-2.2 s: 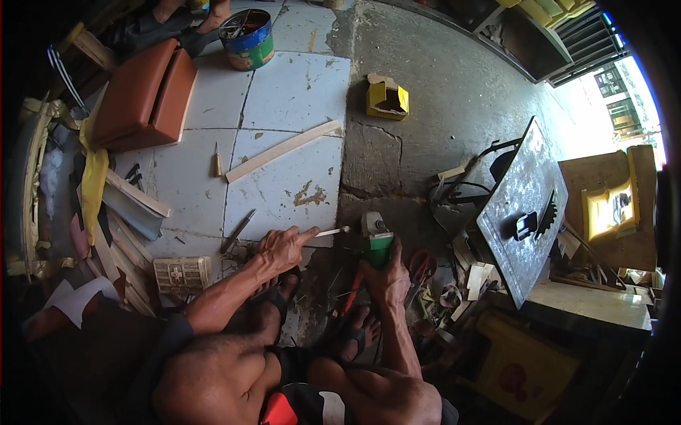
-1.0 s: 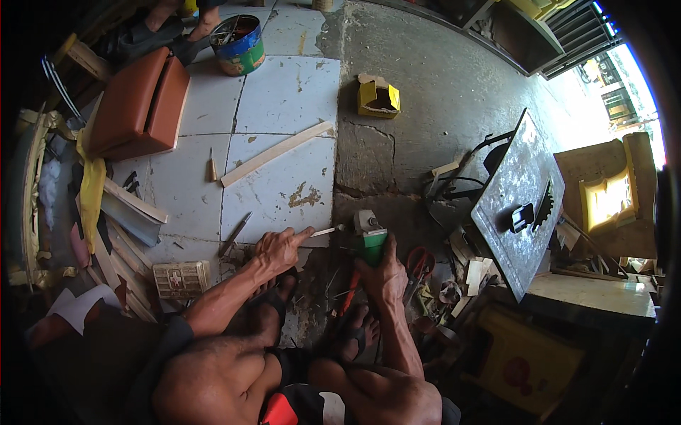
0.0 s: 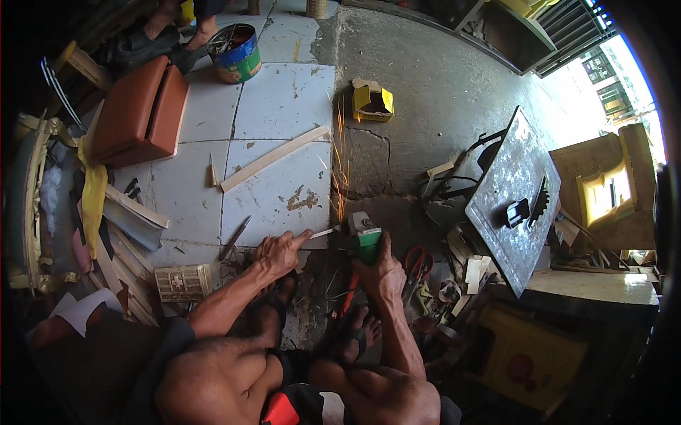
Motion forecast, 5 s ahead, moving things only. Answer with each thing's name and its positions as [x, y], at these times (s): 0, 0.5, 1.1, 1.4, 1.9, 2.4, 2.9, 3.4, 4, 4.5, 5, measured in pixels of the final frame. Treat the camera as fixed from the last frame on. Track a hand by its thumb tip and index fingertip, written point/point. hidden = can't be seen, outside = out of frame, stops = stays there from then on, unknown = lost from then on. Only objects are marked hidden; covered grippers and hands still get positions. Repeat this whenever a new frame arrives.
left hand: [288, 253]/[307, 235] [287, 252]/[306, 234] [294, 248]/[306, 232] [291, 248]/[306, 231] [287, 247]/[306, 231] [281, 235]/[304, 222] [281, 231]/[305, 220] [277, 226]/[304, 216] [282, 230]/[307, 221] stops

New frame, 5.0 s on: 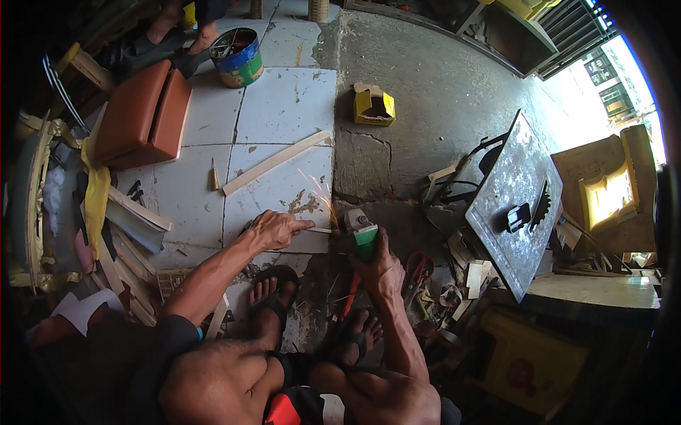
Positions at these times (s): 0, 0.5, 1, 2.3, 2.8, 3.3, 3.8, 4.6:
green angle grinder: [364, 237] [364, 240] [362, 243] [362, 240] [371, 264] [360, 275] [360, 275] [367, 269]
slim metal tool with round tip: [318, 229] [317, 230] [315, 231] [316, 230] [318, 239] stops
left hand: [285, 233]/[311, 225] [284, 235]/[310, 224] [282, 235]/[309, 225] [287, 228]/[312, 221] [293, 256]/[309, 237] [303, 262]/[313, 244] [303, 261]/[313, 243] [300, 256]/[312, 239]
right hand: [354, 260]/[380, 227] [355, 263]/[380, 231] [355, 266]/[380, 232] [355, 263]/[381, 229] [371, 269]/[371, 263] [361, 277]/[350, 278] [360, 277]/[350, 278] [367, 272]/[359, 271]

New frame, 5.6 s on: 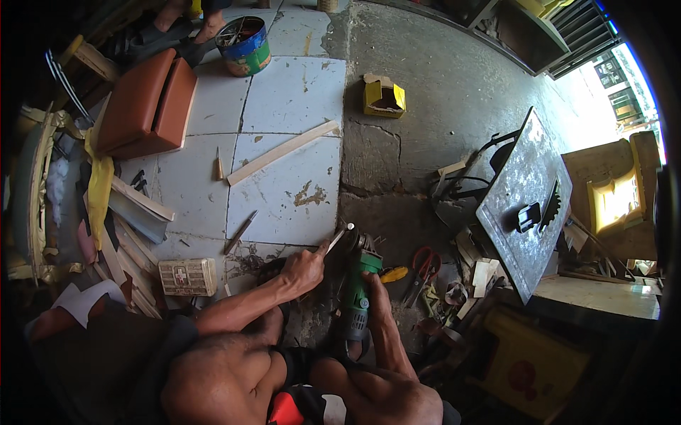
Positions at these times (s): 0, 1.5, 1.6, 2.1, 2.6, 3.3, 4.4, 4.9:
green angle grinder: [366, 271] [376, 263] [371, 265] [366, 247] [360, 244] stops
slim metal tool with round tip: [334, 241] [331, 240] [331, 240] [325, 241] [322, 239] [324, 238] [311, 229] [314, 227]
left hand: [319, 265]/[323, 240] [323, 264]/[324, 241] [322, 264]/[323, 241] [317, 259]/[318, 240] [316, 260]/[318, 240] [316, 258]/[319, 240] [298, 236]/[299, 226] [300, 237]/[301, 226]
right hand: [367, 273]/[354, 273] [373, 267]/[374, 259] [368, 268]/[371, 261] [354, 260]/[381, 246] [348, 260]/[378, 243] stops

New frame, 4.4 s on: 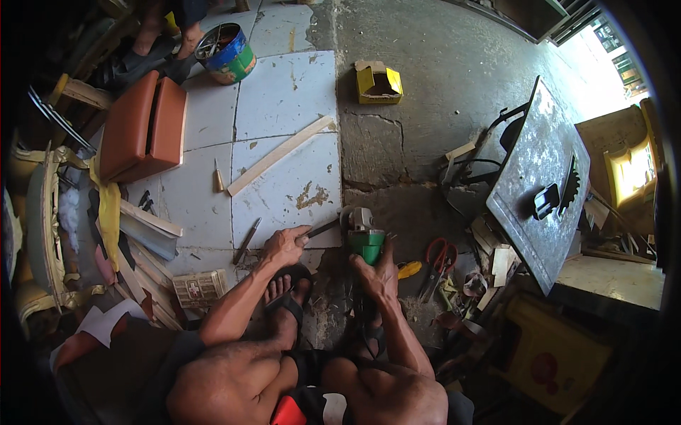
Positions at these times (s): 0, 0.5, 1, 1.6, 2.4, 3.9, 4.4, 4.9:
slim metal tool with round tip: [320, 229] [322, 228] [322, 227] [312, 221] [311, 223] [310, 220] [313, 222] [314, 229]
left hand: [307, 239]/[308, 228] [308, 239]/[310, 228] [304, 233]/[308, 222] [293, 231]/[298, 220] [287, 231]/[298, 220] [280, 222]/[299, 214] [284, 227]/[300, 219] [292, 241]/[302, 228]

